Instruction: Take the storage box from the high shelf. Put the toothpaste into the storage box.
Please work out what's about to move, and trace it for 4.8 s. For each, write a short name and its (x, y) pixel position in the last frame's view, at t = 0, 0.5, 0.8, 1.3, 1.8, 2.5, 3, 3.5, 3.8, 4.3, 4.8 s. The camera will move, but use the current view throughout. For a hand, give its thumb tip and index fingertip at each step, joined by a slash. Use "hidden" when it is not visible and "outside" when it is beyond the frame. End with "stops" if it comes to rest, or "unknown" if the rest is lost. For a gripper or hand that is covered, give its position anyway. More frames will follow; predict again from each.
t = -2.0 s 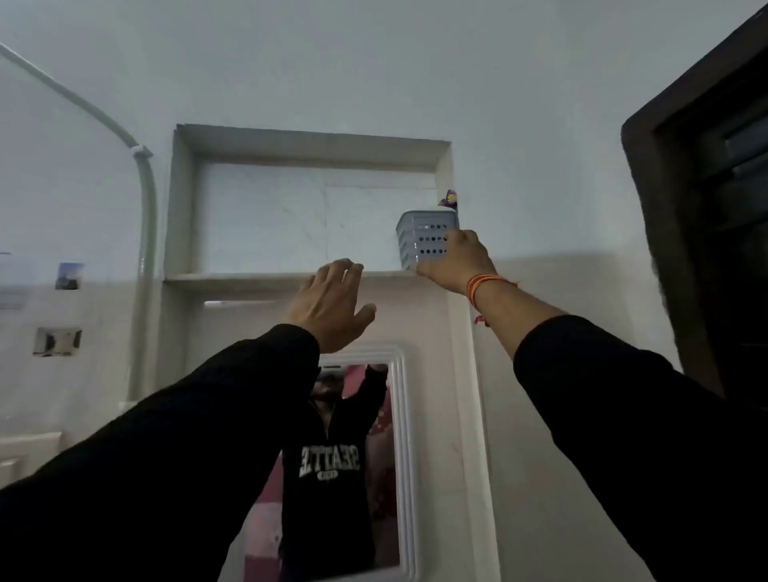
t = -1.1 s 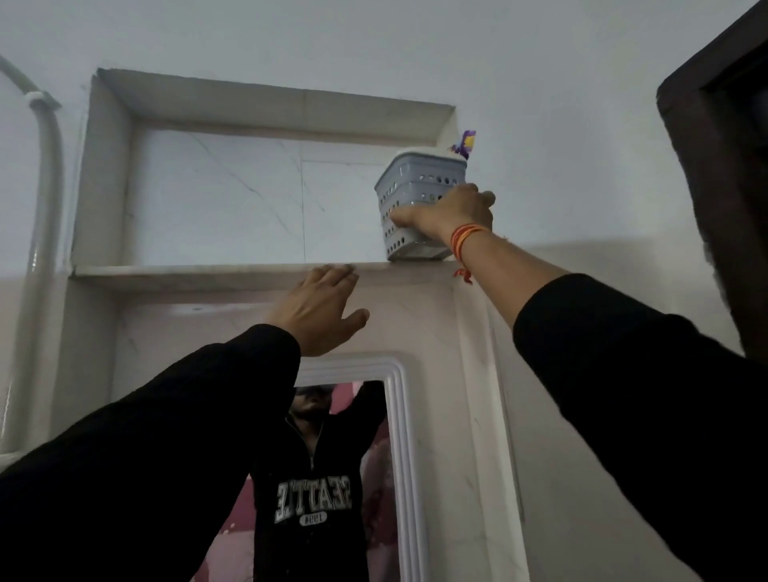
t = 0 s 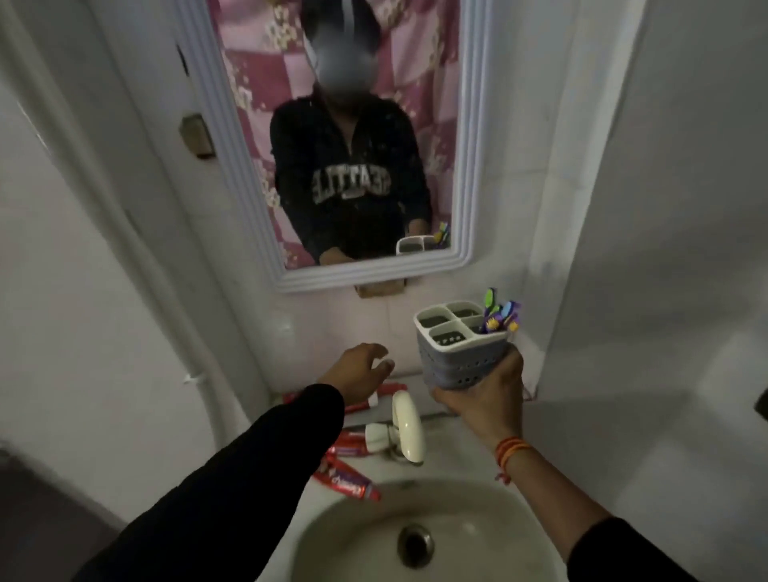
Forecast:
gray perforated storage box with toothbrushes: (462, 346) (462, 415) (462, 421) (456, 418) (461, 430) (459, 419) (461, 421) (460, 420) (462, 424) (464, 431) (461, 420)
small red toothpaste tube with red cap: (386, 391) (386, 391) (397, 390) (436, 358) hidden hidden hidden hidden hidden hidden hidden
dark red toothpaste tube with white cap: (356, 406) (356, 406) (356, 406) (356, 406) (356, 406) (356, 406) (361, 396) (442, 353) (472, 383) (481, 388) (470, 392)
left hand: (391, 363)/(383, 354) (387, 391)/(392, 385) (398, 384)/(392, 385) (451, 359)/(455, 344) (476, 387)/(466, 383) (396, 371)/(401, 369) (360, 405)/(358, 391) (450, 355)/(443, 336) (472, 370)/(476, 358) (468, 374)/(477, 377) (387, 362)/(386, 359)
right hand: (429, 392)/(491, 347) (430, 464)/(486, 423) (440, 463)/(480, 432) (441, 468)/(472, 421) (443, 468)/(473, 421) (447, 473)/(470, 427) (448, 475)/(469, 434) (446, 469)/(471, 426) (448, 464)/(471, 427) (445, 471)/(470, 434) (442, 471)/(465, 435)

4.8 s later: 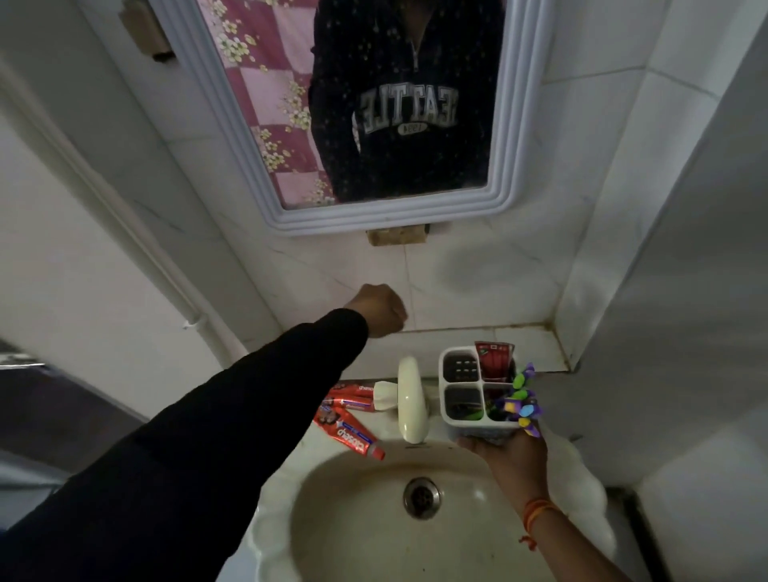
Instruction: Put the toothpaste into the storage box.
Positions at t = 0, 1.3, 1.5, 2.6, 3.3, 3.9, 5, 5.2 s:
slim red toothpaste tube: hidden (461, 354) (456, 374) hidden hidden hidden hidden hidden
red Closeup toothpaste tube: (353, 391) (353, 391) (353, 391) (356, 391) (361, 371) (451, 365) hidden hidden
red Closeup toothpaste tube: (350, 403) (350, 403) (350, 403) (350, 403) (350, 403) hidden (358, 398) (356, 388)
left hand: (400, 322)/(402, 317) (470, 352)/(457, 336) (453, 363)/(452, 358) (354, 391)/(354, 386) (364, 363)/(366, 352) (447, 345)/(454, 342) (351, 394)/(354, 388) (355, 392)/(353, 380)
right hand: (450, 444)/(483, 406) (458, 448)/(485, 409) (459, 447)/(486, 409) (462, 441)/(491, 410) stops

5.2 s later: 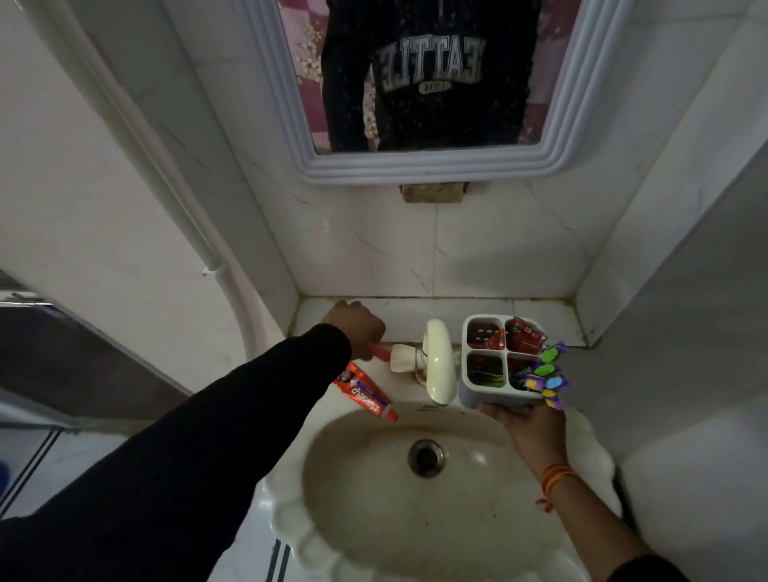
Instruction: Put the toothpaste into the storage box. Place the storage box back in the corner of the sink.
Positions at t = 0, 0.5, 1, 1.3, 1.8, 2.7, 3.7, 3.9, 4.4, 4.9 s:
gray perforated storage box with toothbrushes: (503, 360) (501, 362) (498, 368) (498, 362) (502, 363) (501, 361) (493, 368) (493, 364) (533, 321) (559, 300)
dark red toothpaste tube with white cap: (524, 336) (523, 335) (520, 336) (520, 335) (524, 336) (525, 334) (515, 335) (516, 336) (562, 294) (582, 270)
red Closeup toothpaste tube: (374, 349) (479, 314) (492, 377) (483, 371) (488, 376) (487, 373) hidden hidden hidden hidden
wide red Closeup toothpaste tube: (365, 391) (365, 391) (365, 391) (365, 391) (369, 397) (388, 310) (513, 377) (515, 380) (538, 318) (572, 289)
left hand: (373, 353)/(370, 341) (480, 299)/(483, 277) (486, 378)/(484, 364) (436, 304)/(438, 304) (345, 395)/(360, 374) (388, 289)/(389, 276) (494, 356)/(489, 334) (490, 371)/(486, 347) (528, 262)/(515, 312) (552, 256)/(571, 285)
right hand: (478, 409)/(502, 381) (478, 410)/(502, 385) (478, 410)/(502, 382) (479, 410)/(505, 376) (479, 410)/(506, 377) (480, 409)/(505, 381) (477, 412)/(508, 374) (483, 415)/(502, 372) (528, 368)/(539, 322) (550, 342)/(567, 315)

